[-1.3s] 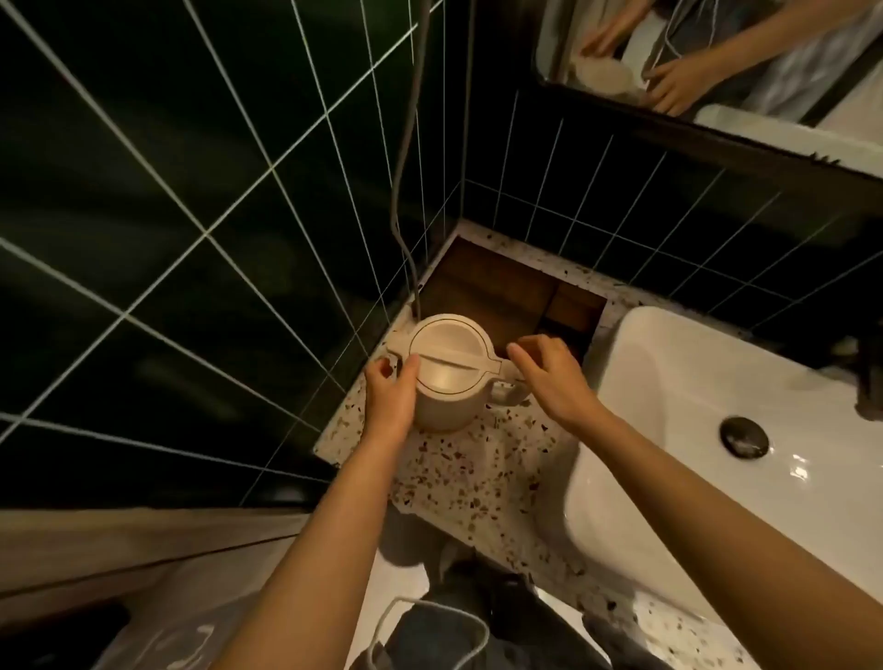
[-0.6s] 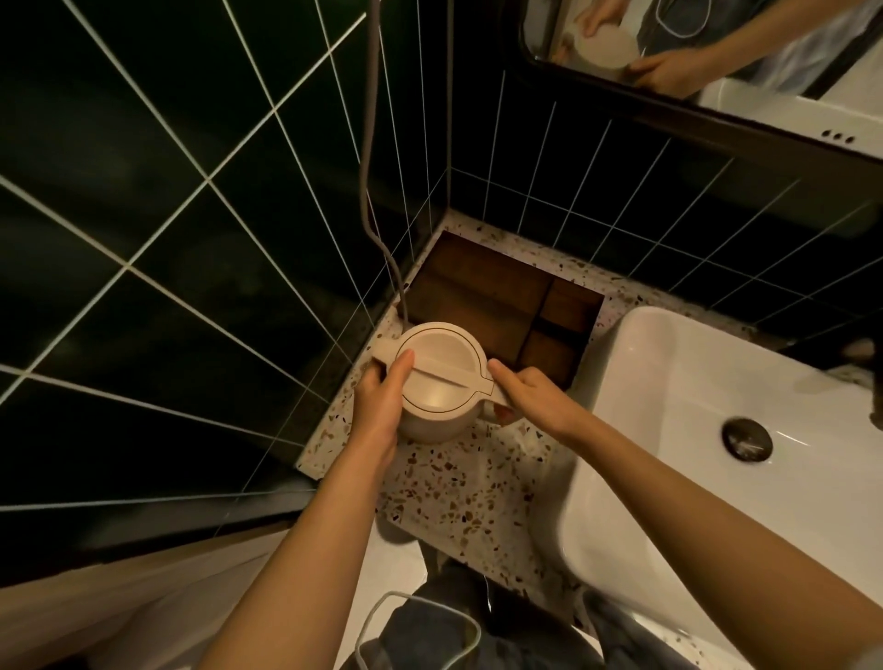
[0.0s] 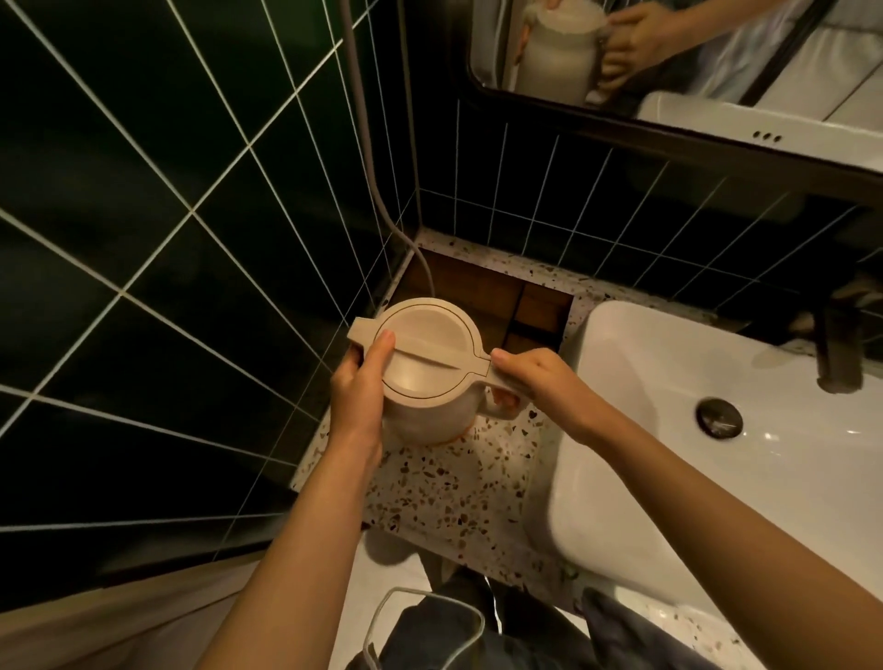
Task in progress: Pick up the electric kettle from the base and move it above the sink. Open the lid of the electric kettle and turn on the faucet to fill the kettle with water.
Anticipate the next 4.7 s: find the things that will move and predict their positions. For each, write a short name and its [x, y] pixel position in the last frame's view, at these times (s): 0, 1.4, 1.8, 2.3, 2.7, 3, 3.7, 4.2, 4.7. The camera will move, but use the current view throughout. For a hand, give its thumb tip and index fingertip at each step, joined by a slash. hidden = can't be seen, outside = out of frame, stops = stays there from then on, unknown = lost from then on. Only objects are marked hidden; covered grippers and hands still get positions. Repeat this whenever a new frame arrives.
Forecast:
cream electric kettle with hinged lid: [429, 369] [860, 502] [863, 518] [832, 520] [812, 520] [842, 524] [847, 503] [827, 496] [820, 467]
left hand: [389, 332]/[389, 324] [814, 448]/[791, 425] [816, 458]/[796, 437] [797, 458]/[749, 426] [789, 452]/[718, 409] [875, 459]/[827, 414] outside [777, 429]/[727, 381] [792, 440]/[746, 397]
right hand: [491, 349]/[496, 404] outside outside outside outside outside outside/[850, 530] outside outside

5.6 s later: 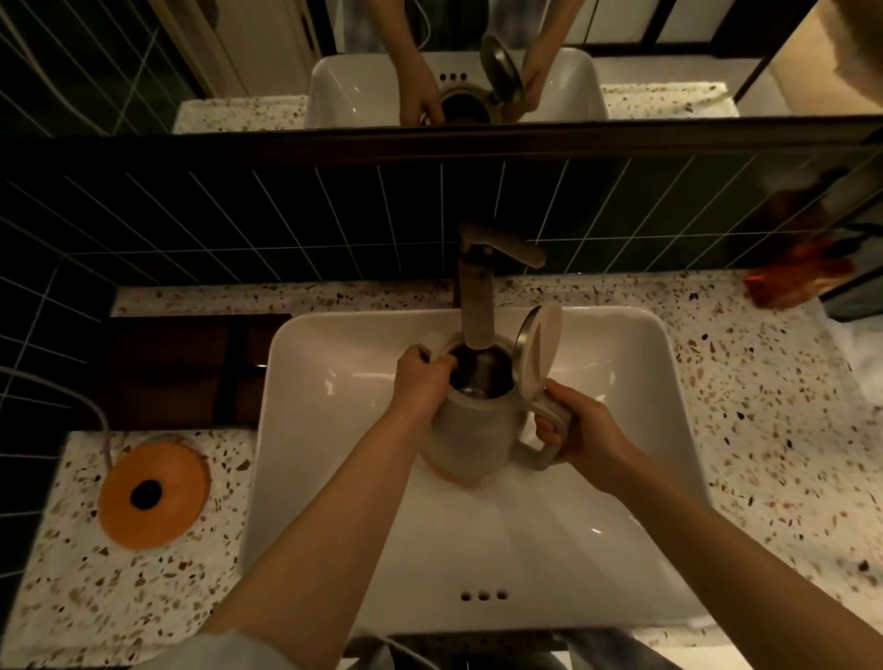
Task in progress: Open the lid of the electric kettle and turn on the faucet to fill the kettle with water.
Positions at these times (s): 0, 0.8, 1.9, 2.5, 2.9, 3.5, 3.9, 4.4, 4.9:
cream electric kettle with hinged lid: [476, 407] [482, 384] [488, 382] [483, 381] stops
left hand: [453, 356]/[441, 359] [462, 352]/[430, 344] [520, 276]/[521, 240] [526, 260]/[517, 203] [441, 329]/[397, 306] [444, 341]/[441, 343] stops
right hand: [548, 383]/[541, 415] [542, 353]/[529, 394] [543, 352]/[534, 386] [540, 349]/[527, 389] [540, 355]/[529, 384] [540, 358]/[532, 387] stops

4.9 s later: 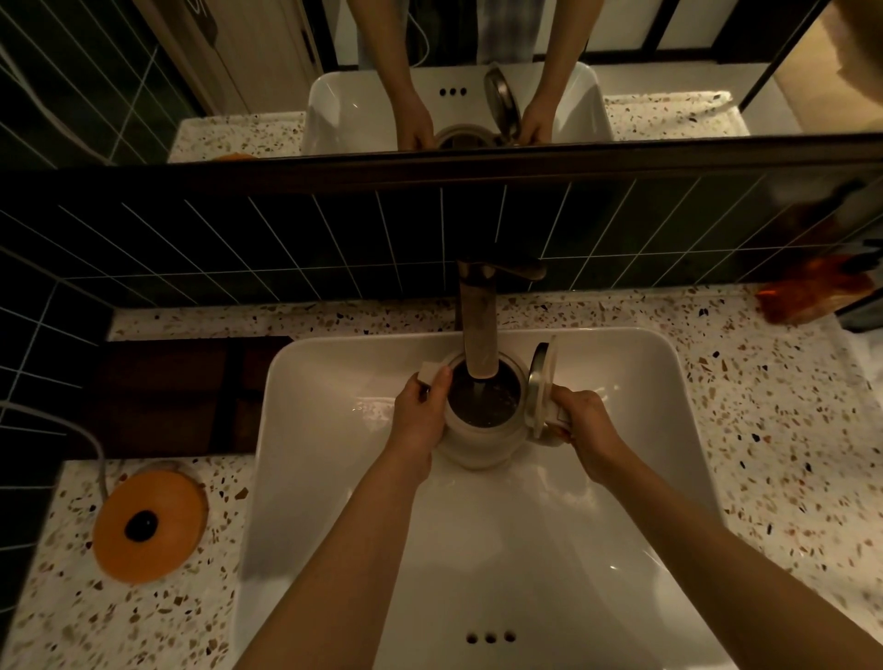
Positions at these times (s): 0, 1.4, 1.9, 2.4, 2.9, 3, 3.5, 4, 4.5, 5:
left hand: [446, 367]/[448, 368] [448, 366]/[451, 373] [447, 367]/[449, 368] [447, 367]/[448, 371] [447, 367]/[449, 369] [447, 367]/[450, 371] [447, 368]/[447, 370] [448, 365]/[449, 374] [446, 360]/[430, 359] [493, 285]/[506, 241]
right hand: [546, 386]/[540, 418] [546, 387]/[536, 414] [546, 387]/[535, 413] [547, 389]/[542, 419] [545, 390]/[539, 417] [546, 388]/[536, 414] [547, 390]/[539, 420] [546, 388]/[538, 417] [548, 387]/[559, 420] [546, 386]/[551, 415]

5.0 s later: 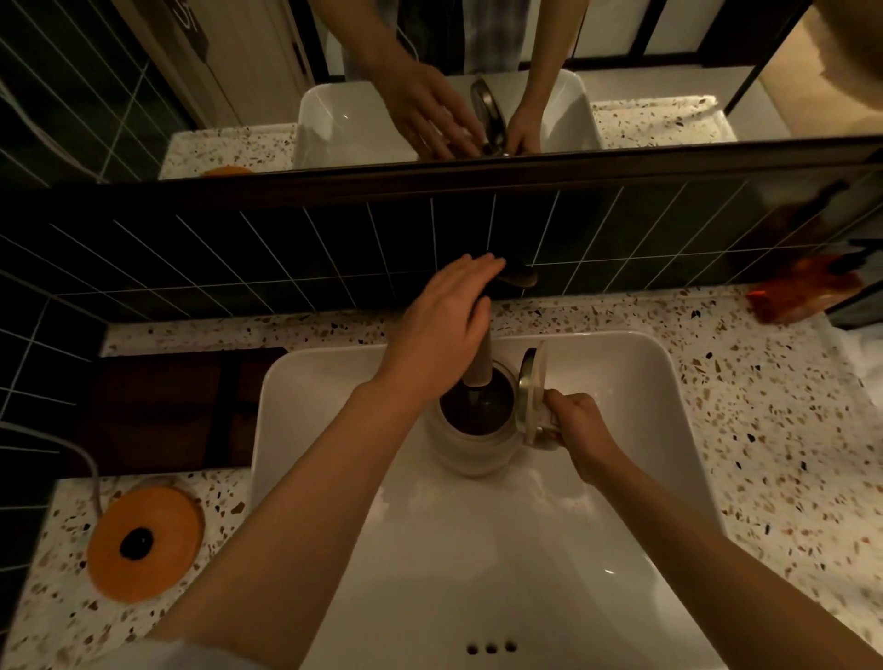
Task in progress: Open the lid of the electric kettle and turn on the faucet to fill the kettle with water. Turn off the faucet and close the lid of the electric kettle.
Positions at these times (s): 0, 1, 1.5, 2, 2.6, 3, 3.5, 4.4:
cream electric kettle with hinged lid: [477, 417] [480, 416] [479, 416] [478, 417] [451, 492] [347, 583] outside outside
left hand: [484, 294]/[496, 250] [493, 321]/[513, 269] [454, 324]/[448, 276] [437, 393]/[445, 396] [401, 486]/[403, 457] [273, 594]/[291, 554] outside outside
right hand: [540, 392]/[546, 421] [542, 392]/[537, 419] [545, 393]/[543, 421] [541, 396]/[534, 427] [520, 466]/[521, 492] [437, 513]/[424, 556] outside outside

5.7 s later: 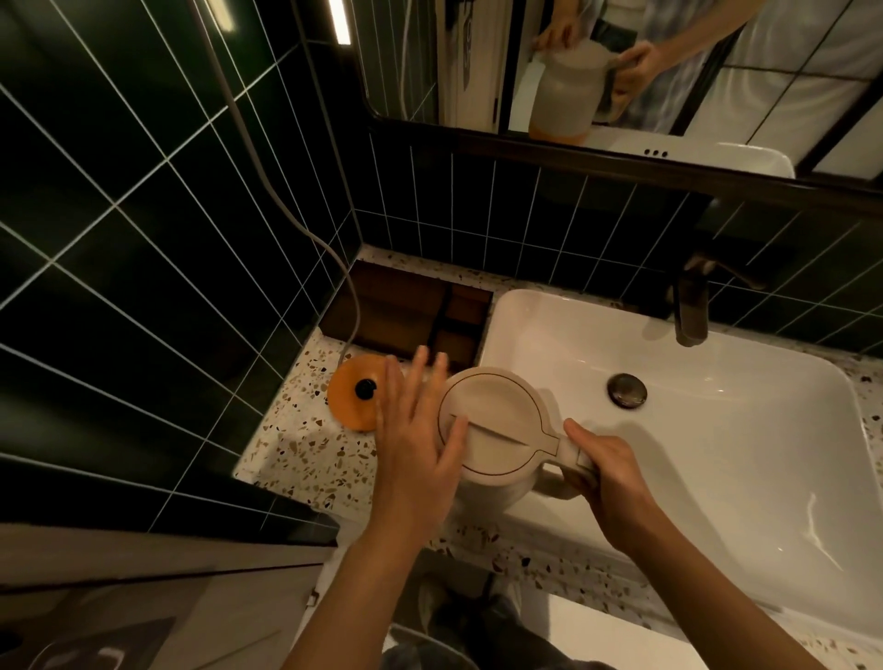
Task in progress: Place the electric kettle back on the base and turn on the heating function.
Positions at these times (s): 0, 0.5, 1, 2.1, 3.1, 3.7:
cream electric kettle with hinged lid: [493, 438] [436, 404] [343, 349] [349, 358] stops
left hand: [468, 410]/[440, 350] [407, 396]/[401, 370] [317, 345]/[312, 327] [327, 353]/[325, 340] [320, 350]/[315, 345] [322, 362]/[314, 351]
right hand: [568, 424]/[551, 468] [515, 366]/[512, 410] [388, 318]/[402, 363] [390, 337]/[404, 372] [436, 344]/[413, 357] [397, 427]/[415, 390]

